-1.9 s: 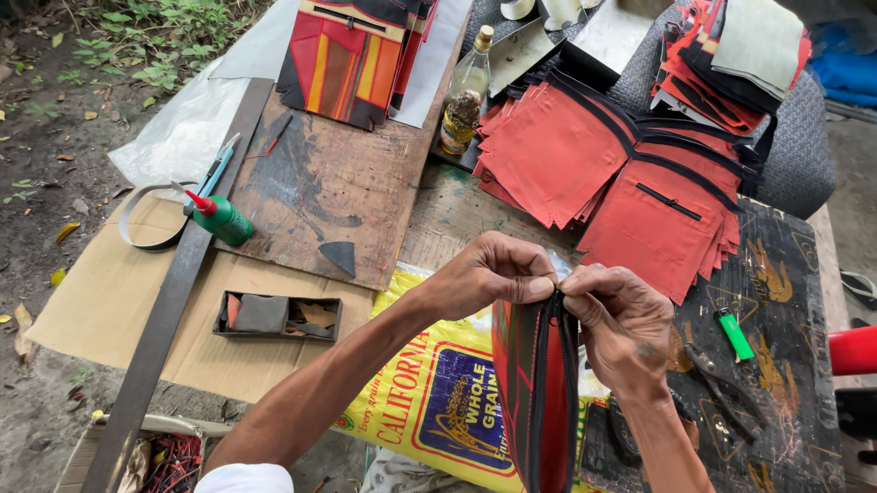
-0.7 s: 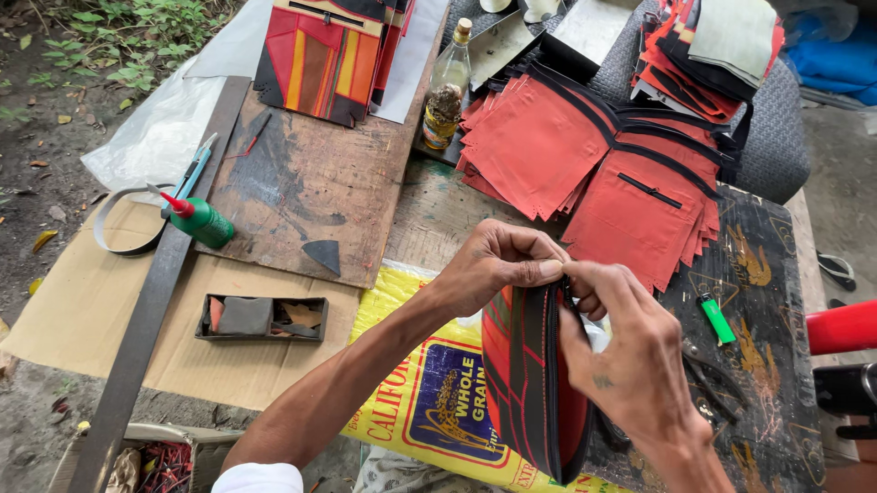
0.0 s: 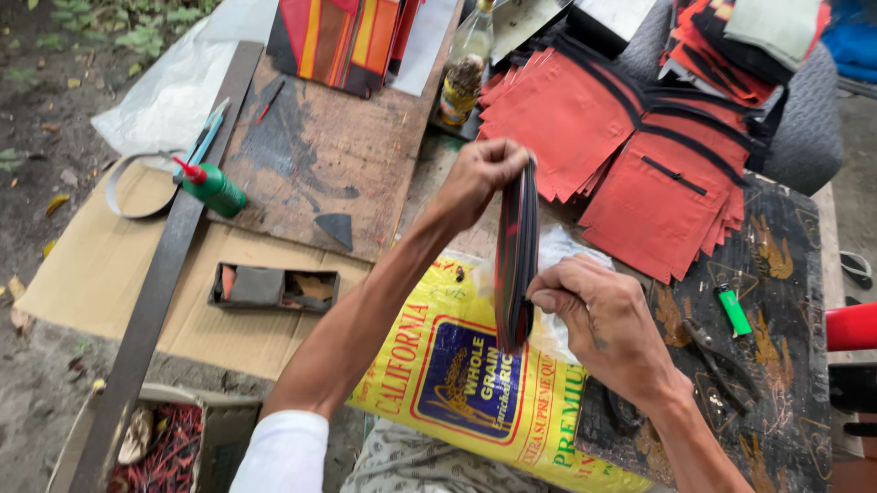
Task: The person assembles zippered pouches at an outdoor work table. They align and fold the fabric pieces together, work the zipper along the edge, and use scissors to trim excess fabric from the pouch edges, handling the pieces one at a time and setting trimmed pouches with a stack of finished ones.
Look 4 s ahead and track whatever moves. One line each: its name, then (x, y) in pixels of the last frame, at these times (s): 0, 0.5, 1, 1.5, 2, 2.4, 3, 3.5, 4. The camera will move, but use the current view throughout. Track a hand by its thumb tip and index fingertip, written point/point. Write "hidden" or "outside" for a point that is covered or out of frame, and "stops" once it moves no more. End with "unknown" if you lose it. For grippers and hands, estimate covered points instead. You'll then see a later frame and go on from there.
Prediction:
patchwork zippered pouch with white and yellow stripes: (515, 253) (503, 246) (486, 314) (484, 265) (521, 225) (503, 284) (518, 269) (474, 291) (477, 300)
large dark metal scissors: (624, 399) (624, 399) (624, 399) (624, 399) (624, 399) (624, 399) (640, 360) (591, 332) (583, 313)
left hand: (526, 153)/(525, 169) (521, 144)/(520, 159) (514, 194)/(504, 226) (500, 178)/(511, 200) (528, 215)/(533, 232) (523, 232)/(533, 245) (521, 222)/(523, 235) (492, 224)/(497, 229) (498, 236)/(499, 243)
right hand: (548, 289)/(546, 286) (523, 288)/(524, 285) (504, 425)/(516, 417) (547, 266)/(572, 239) (541, 257)/(559, 215) (554, 280)/(549, 260) (642, 403)/(662, 390) (601, 368)/(615, 348) (590, 339)/(614, 321)

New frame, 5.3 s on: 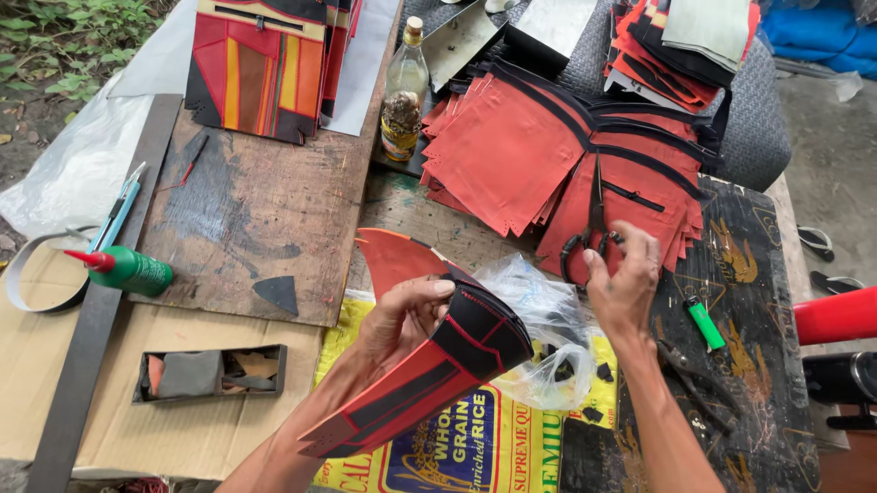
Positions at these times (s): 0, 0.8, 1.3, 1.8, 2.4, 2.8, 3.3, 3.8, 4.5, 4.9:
patchwork zippered pouch with white and yellow stripes: (445, 349) (419, 418) (438, 369) (454, 325) (459, 325) (468, 326) (468, 345) (468, 369) (471, 376) (464, 368)
large dark metal scissors: (596, 226) (573, 243) stops
left hand: (442, 287)/(436, 293) (454, 392)/(458, 389) (461, 320)/(452, 313) (494, 280)/(501, 280) (499, 303)/(516, 292) (455, 337)/(450, 313) (438, 321)/(431, 311) (438, 340)/(428, 329) (440, 343)/(433, 336) (437, 333)/(437, 327)
right hand: (589, 251)/(615, 226) (456, 396)/(463, 374) (491, 324)/(475, 303) (510, 286)/(505, 263) (515, 283)/(518, 269) (524, 295)/(530, 282) (533, 320)/(537, 305) (537, 333)/(538, 315) (531, 329)/(533, 324) (515, 319)/(517, 315)

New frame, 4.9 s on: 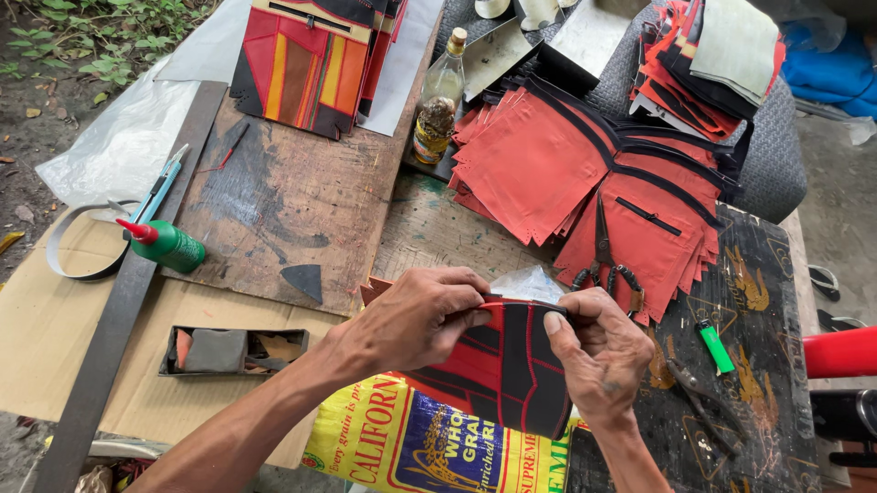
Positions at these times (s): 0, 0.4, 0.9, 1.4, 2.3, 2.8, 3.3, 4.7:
patchwork zippered pouch with white and yellow stripes: (493, 363) (503, 376) (475, 262) (522, 301) (486, 316) (306, 141) (295, 105) (295, 105)
large dark metal scissors: (603, 252) (603, 252) (603, 252) (603, 252) (603, 252) (603, 252) (606, 235) (517, 357)
red-lined patchwork pouch panels with yellow triangle: (598, 188) (598, 188) (598, 188) (598, 188) (598, 188) (598, 188) (600, 178) (499, 256)
left hand: (483, 322)/(483, 316) (507, 333)/(533, 311) (531, 337)/(530, 323) (411, 219)/(467, 240) (417, 248)/(415, 252) (241, 74)/(234, 54) (523, 117)/(519, 91) (388, 277)/(396, 274)
right hand: (555, 316)/(557, 312) (543, 321)/(543, 311) (549, 308)/(535, 290) (621, 274)/(624, 262) (581, 286)/(582, 284) (510, 244)/(515, 226) (599, 289)/(623, 266) (508, 394)/(520, 384)

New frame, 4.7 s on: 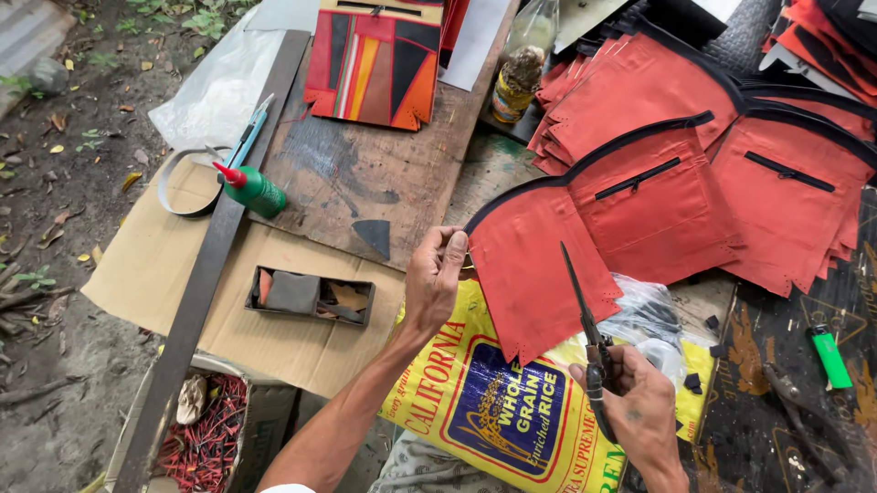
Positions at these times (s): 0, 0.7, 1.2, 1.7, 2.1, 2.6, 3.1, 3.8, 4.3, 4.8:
large dark metal scissors: (592, 336) (560, 309) (561, 292) (597, 304) (699, 329) (738, 365) (763, 345) (767, 349) (779, 354) (715, 260)
red-lined patchwork pouch panels with yellow triangle: (578, 226) (581, 223) (582, 223) (583, 224) (599, 242) (624, 246) (635, 258) (621, 266) (626, 270) (565, 256)
left hand: (462, 237)/(469, 235) (472, 226)/(492, 230) (478, 231)/(500, 232) (504, 243)/(519, 248) (561, 241)/(593, 233) (610, 226)/(609, 216) (673, 242)/(669, 242) (670, 260)/(664, 261) (664, 271)/(660, 271) (580, 115)/(567, 109)
right hand: (576, 372)/(590, 364) (560, 330)/(590, 318) (567, 307)/(595, 300) (575, 316)/(591, 328) (649, 346)/(659, 356) (682, 376)/(696, 384) (753, 378)/(801, 367) (781, 378)/(817, 375) (779, 373)/(813, 376) (698, 287)/(734, 292)

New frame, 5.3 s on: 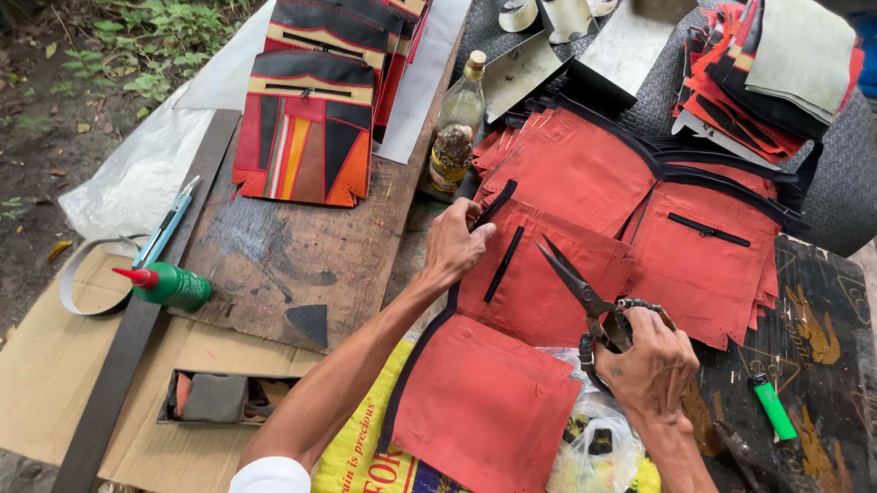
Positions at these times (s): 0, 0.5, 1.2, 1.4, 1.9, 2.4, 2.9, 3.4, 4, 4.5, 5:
large dark metal scissors: (593, 304) (613, 303) (620, 308) (619, 304) (650, 313) (612, 340) (629, 343) (659, 332) (674, 350) (560, 373) (565, 357)
red-lined patchwork pouch panels with yellow triangle: (507, 333) (503, 361) (507, 373) (508, 373) (502, 374) (504, 409) (506, 409) (525, 459) (526, 429) (487, 429) (483, 446)
left hand: (492, 226)/(476, 215) (512, 247)/(521, 240) (527, 258)/(535, 252) (528, 259)/(538, 252) (525, 266)/(526, 268) (528, 284)/(542, 271) (532, 293)/(548, 279) (604, 377)/(607, 367) (572, 314)/(576, 299) (465, 284)/(465, 269) (468, 299)/(474, 281)
right hand: (598, 325)/(622, 323) (625, 315)/(653, 315) (626, 326)/(656, 327) (628, 321)/(659, 319) (620, 323)/(640, 328) (592, 356)/(631, 366) (634, 366)/(664, 372) (605, 344)/(610, 352) (627, 365)/(637, 365) (566, 414)/(600, 403) (575, 401)/(607, 392)

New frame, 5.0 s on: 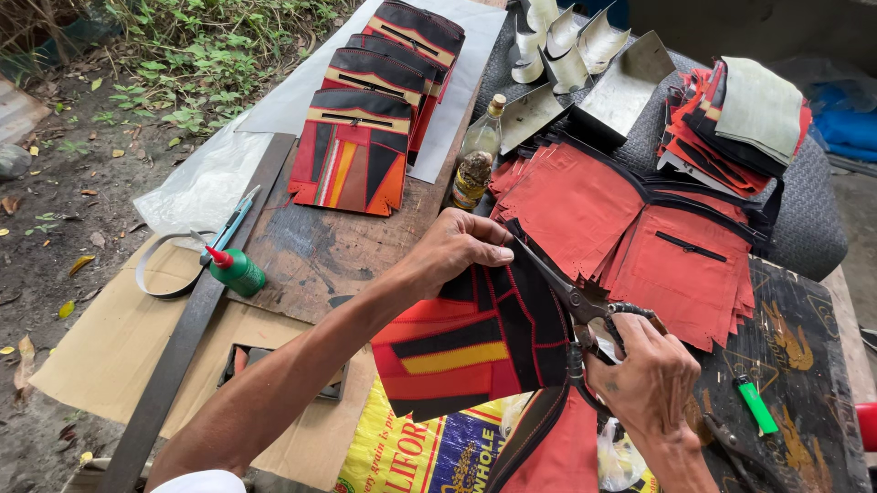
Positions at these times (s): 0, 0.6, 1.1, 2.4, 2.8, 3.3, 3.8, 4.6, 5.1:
large dark metal scissors: (580, 301) (583, 304) (586, 302) (676, 341) (647, 386) (643, 388) (646, 392) (643, 383) (642, 384)
red-lined patchwork pouch panels with yellow triangle: (518, 367) (519, 369) (520, 370) (513, 308) (522, 313) (521, 314) (535, 344) stops
left hand: (508, 255)/(512, 246) (512, 251)/(516, 241) (512, 252)/(516, 241) (594, 283)/(595, 285) (612, 310)/(620, 304) (608, 304)/(619, 304) (619, 301)/(630, 303) (622, 305)/(628, 300) (622, 308)/(629, 305)
right hand: (587, 334)/(611, 324) (596, 327)/(615, 329) (599, 326)/(620, 334) (646, 357)/(651, 367) (632, 406)/(627, 406) (629, 411)/(619, 398) (626, 420)/(621, 398) (623, 418)/(616, 400) (626, 421)/(621, 419)

